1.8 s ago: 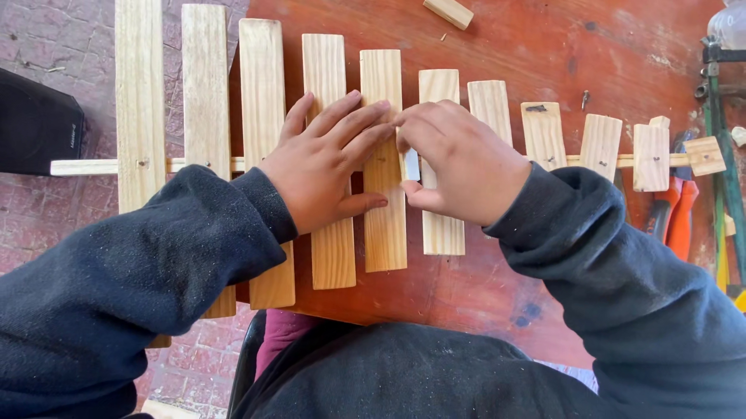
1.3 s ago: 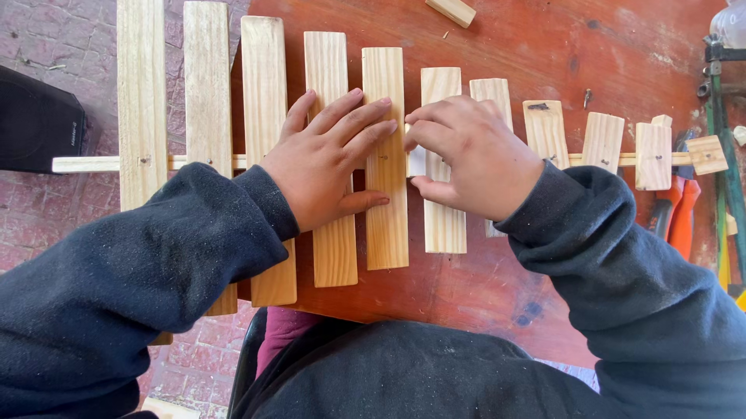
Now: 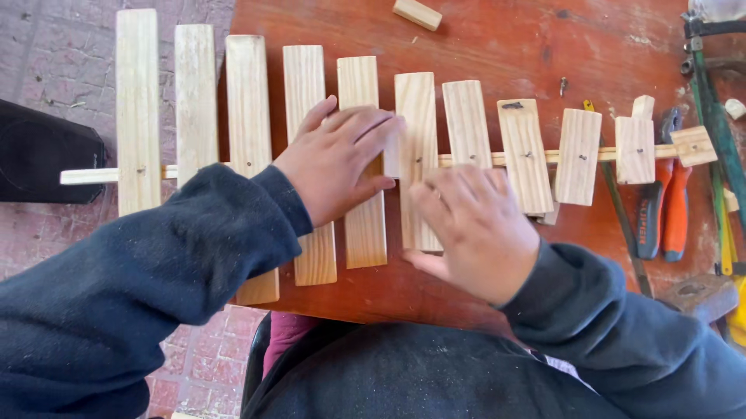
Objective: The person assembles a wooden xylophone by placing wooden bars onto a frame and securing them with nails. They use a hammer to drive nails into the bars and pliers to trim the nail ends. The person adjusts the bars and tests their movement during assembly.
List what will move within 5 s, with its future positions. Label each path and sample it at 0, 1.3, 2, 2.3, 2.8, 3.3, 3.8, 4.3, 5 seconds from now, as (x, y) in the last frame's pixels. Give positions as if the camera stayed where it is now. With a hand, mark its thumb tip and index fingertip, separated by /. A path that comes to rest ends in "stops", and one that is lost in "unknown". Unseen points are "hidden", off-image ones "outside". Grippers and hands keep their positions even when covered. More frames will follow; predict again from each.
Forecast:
small wooden spacer block: (393, 155) (395, 150) (387, 95) (383, 69) (378, 30) stops
small wooden spacer block: (417, 14) (417, 14) (424, 15) (407, 46) (396, 144) (401, 153) (401, 162) (403, 176) (403, 174)
left hand: (391, 184)/(400, 122) (405, 181)/(391, 127) (398, 18)/outside (400, 37)/(418, 42) (396, 181)/(392, 120) (404, 182)/(393, 149) (408, 185)/(400, 156) (413, 196)/(404, 171) (416, 197)/(406, 160)
right hand: (407, 259)/(414, 193) (443, 225)/(442, 233) (447, 222)/(449, 233) (445, 227)/(445, 231) (439, 239)/(440, 230) stops

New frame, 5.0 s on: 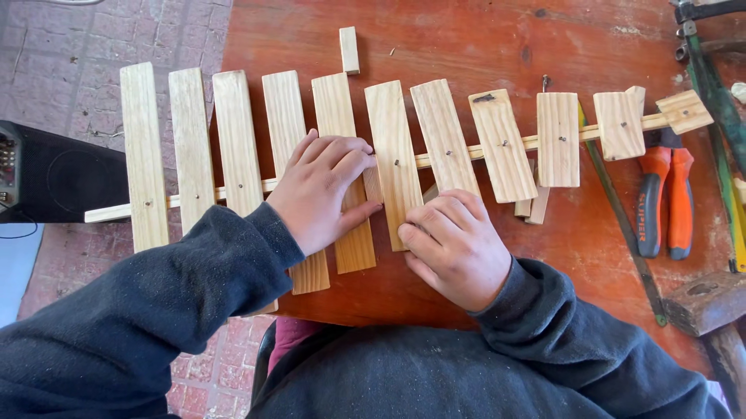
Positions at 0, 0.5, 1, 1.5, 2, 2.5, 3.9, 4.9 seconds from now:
orange-handled pliers: (666, 184) (666, 184) (666, 184) (666, 184) (666, 184) (666, 184) (666, 184) (700, 155)
heavy hammer with wooden handle: (719, 335) (719, 335) (719, 335) (719, 335) (719, 335) (733, 352) outside outside
left hand: (384, 202)/(371, 168) (382, 205)/(370, 167) (382, 206)/(371, 168) (382, 208)/(373, 165) (379, 207)/(375, 164) (379, 208)/(375, 163) (393, 214)/(406, 146) (391, 210)/(407, 140)
right hand: (410, 243)/(406, 236) (406, 249)/(399, 238) (405, 249)/(398, 239) (479, 283)/(482, 264) (676, 286)/(696, 269) (711, 371)/outside (548, 242)/(560, 201) (670, 204)/(706, 212)

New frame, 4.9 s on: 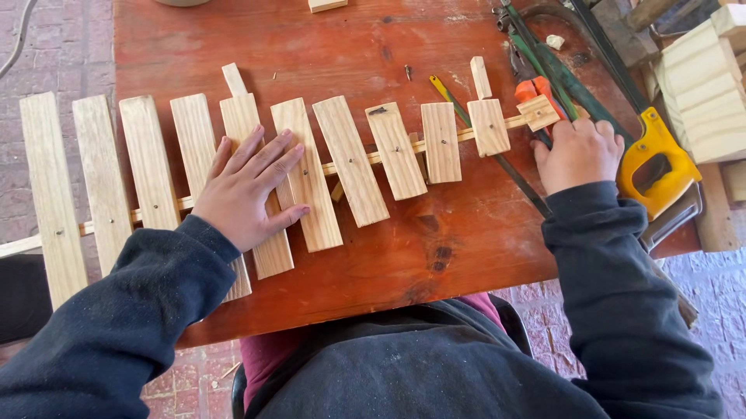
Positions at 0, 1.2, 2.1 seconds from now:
heavy hammer with wooden handle: (653, 274) (614, 239) (606, 253)
right hand: (533, 143)/(559, 141) (600, 221)/(611, 209) (604, 240)/(605, 235)

